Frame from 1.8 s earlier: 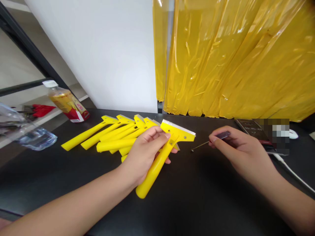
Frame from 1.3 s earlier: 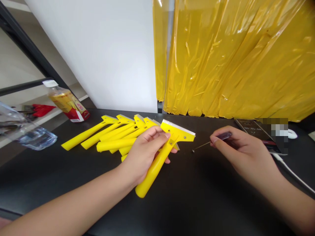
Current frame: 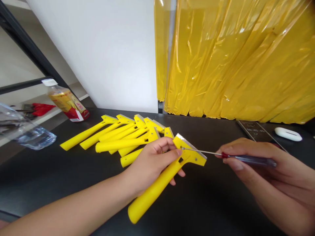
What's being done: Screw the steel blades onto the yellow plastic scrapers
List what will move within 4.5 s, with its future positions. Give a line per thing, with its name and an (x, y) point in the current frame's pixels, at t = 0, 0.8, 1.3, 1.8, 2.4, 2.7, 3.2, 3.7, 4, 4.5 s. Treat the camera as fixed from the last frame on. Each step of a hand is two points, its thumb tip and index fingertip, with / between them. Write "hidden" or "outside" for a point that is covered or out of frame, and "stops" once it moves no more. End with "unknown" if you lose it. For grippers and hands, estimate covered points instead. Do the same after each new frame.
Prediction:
small screwdriver with dark red handle: (227, 156) (219, 158) (212, 154) (211, 156) (207, 155) (208, 156) (206, 157) (205, 158) (210, 138) (206, 138)
yellow plastic scraper: (165, 178) (162, 179) (155, 181) (155, 180) (149, 186) (146, 191) (145, 193) (149, 187) (155, 167) (168, 176)
steel scraper blade: (191, 146) (186, 140) (181, 135) (181, 135) (180, 132) (180, 132) (180, 132) (181, 131) (174, 126) (193, 144)
small metal screw: (183, 149) (180, 146) (176, 141) (176, 140) (176, 139) (176, 139) (176, 139) (177, 138) (168, 131) (185, 148)
left hand: (187, 149)/(181, 152) (184, 148)/(177, 150) (179, 145)/(173, 146) (178, 145)/(173, 148) (175, 144)/(171, 148) (176, 145)/(173, 148) (175, 145)/(172, 148) (176, 144)/(174, 143) (172, 136)/(165, 137) (189, 151)/(185, 155)
right hand: (228, 161)/(223, 152) (220, 168)/(220, 159) (215, 162)/(215, 152) (213, 163)/(212, 155) (210, 162)/(206, 160) (212, 164)/(210, 159) (207, 165)/(214, 177) (205, 152)/(213, 181) (211, 141)/(207, 144) (208, 144)/(203, 143)

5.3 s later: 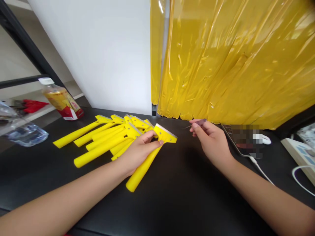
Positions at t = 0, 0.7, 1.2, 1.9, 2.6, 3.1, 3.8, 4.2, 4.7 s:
small screwdriver with dark red handle: (195, 125) (196, 126) (195, 127) (198, 127) (194, 126) (210, 133) (211, 135) stops
yellow plastic scraper: (149, 159) (161, 151) (160, 152) (160, 152) (161, 153) (169, 159) (171, 158) (172, 156) (170, 154)
steel scraper blade: (167, 130) (177, 127) (175, 127) (176, 128) (175, 128) (186, 134) (186, 133) stops
small metal screw: (160, 134) (172, 129) (170, 129) (170, 130) (169, 129) (179, 134) (180, 134) (183, 132) (183, 132)
left hand: (167, 141)/(167, 137) (179, 134)/(173, 138) (176, 134)/(173, 139) (175, 134)/(172, 138) (176, 134)/(173, 138) (183, 139)/(181, 146) (184, 139)/(182, 144) (187, 143)/(185, 143) (185, 141)/(183, 140)
right hand: (193, 124)/(190, 125) (199, 123)/(199, 121) (196, 125)/(197, 123) (200, 124)/(200, 123) (194, 125)/(197, 125) (210, 132)/(213, 135) (209, 133)/(211, 131) stops

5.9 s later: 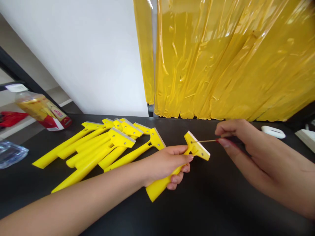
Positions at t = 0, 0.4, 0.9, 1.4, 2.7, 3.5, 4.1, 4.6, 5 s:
small screwdriver with dark red handle: (219, 140) (221, 139) (219, 139) (217, 136) (271, 108) (262, 166) hidden hidden hidden
yellow plastic scraper: (175, 170) (176, 171) (174, 170) (174, 168) (213, 151) (198, 146) (227, 177) (260, 198) (302, 225)
yellow plastic scraper: (134, 155) (134, 155) (134, 155) (134, 155) (134, 155) (134, 155) (134, 155) (134, 155) (123, 163)
yellow plastic clamp plate: hidden hidden hidden hidden hidden (209, 139) (234, 153) stops
steel scraper blade: (199, 143) (202, 144) (201, 144) (199, 142) (223, 151) (210, 136) (247, 158) stops
steel scraper blade: (160, 137) (160, 137) (160, 137) (160, 137) (160, 137) (160, 137) (160, 137) (160, 137) (172, 138)
left hand: (197, 156)/(192, 161) (200, 158)/(194, 161) (200, 156)/(193, 159) (200, 155)/(192, 158) (204, 161)/(209, 146) (193, 152)/(194, 145) (226, 187)/(218, 160) unknown
right hand: (222, 145)/(215, 137) (220, 137)/(219, 130) (220, 140)/(220, 138) (218, 137)/(215, 130) (282, 101)/(278, 94) (209, 139)/(217, 149) (254, 119)/(258, 129) unknown

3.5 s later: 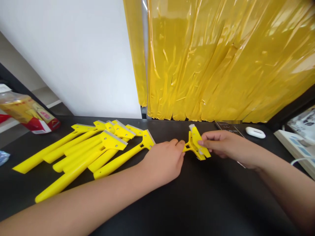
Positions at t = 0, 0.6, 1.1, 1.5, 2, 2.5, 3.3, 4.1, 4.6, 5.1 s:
small screwdriver with dark red handle: (241, 164) hidden hidden hidden (216, 135) (200, 140) (196, 144) (195, 145) (197, 146) (196, 149)
yellow plastic scraper: (187, 147) (211, 176) (237, 194) (268, 216) stops
yellow plastic scraper: (124, 157) (124, 157) (124, 157) (114, 166) (157, 158) (151, 178) stops
yellow plastic clamp plate: (198, 140) (220, 154) stops
steel scraper blade: (198, 138) (228, 155) stops
steel scraper blade: (152, 137) (152, 137) (152, 137) (163, 138) (178, 140) (174, 140) (171, 139) (171, 141) (173, 142) (173, 142)
left hand: (183, 153)/(184, 146) (210, 185)/(206, 160) unknown
right hand: (197, 140)/(205, 150) (236, 121)/(241, 130) unknown

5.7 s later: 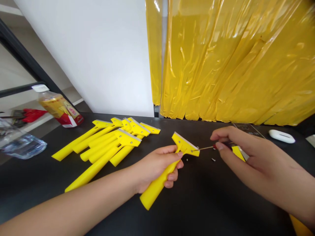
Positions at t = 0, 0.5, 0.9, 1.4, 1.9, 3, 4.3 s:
small screwdriver with dark red handle: (215, 147) (209, 144) (210, 144) (209, 144) (212, 148) (211, 146) (218, 140)
steel scraper blade: (187, 141) (190, 144) (191, 144) (191, 144) (192, 146) (193, 146) (189, 142)
left hand: (186, 155)/(182, 157) (190, 157)/(187, 160) (189, 157)/(185, 160) (188, 158)/(185, 162) (188, 159)/(186, 164) (190, 160)/(188, 164) (188, 156)/(185, 160)
right hand: (218, 145)/(212, 142) (214, 147)/(208, 145) (214, 147)/(209, 147) (214, 147)/(210, 146) (216, 152)/(209, 143) (216, 151)/(203, 138) (220, 142)/(220, 134)

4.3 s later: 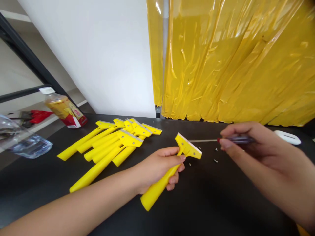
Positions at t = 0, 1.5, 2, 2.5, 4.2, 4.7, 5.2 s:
yellow plastic scraper: (167, 176) (178, 162) (209, 180) (254, 205) hidden hidden outside
left hand: (190, 157)/(186, 161) (186, 167)/(186, 153) (220, 232)/(231, 190) (221, 202)/(215, 171) (211, 206)/(214, 180) (224, 160)/(220, 155) (203, 152)/(200, 155)

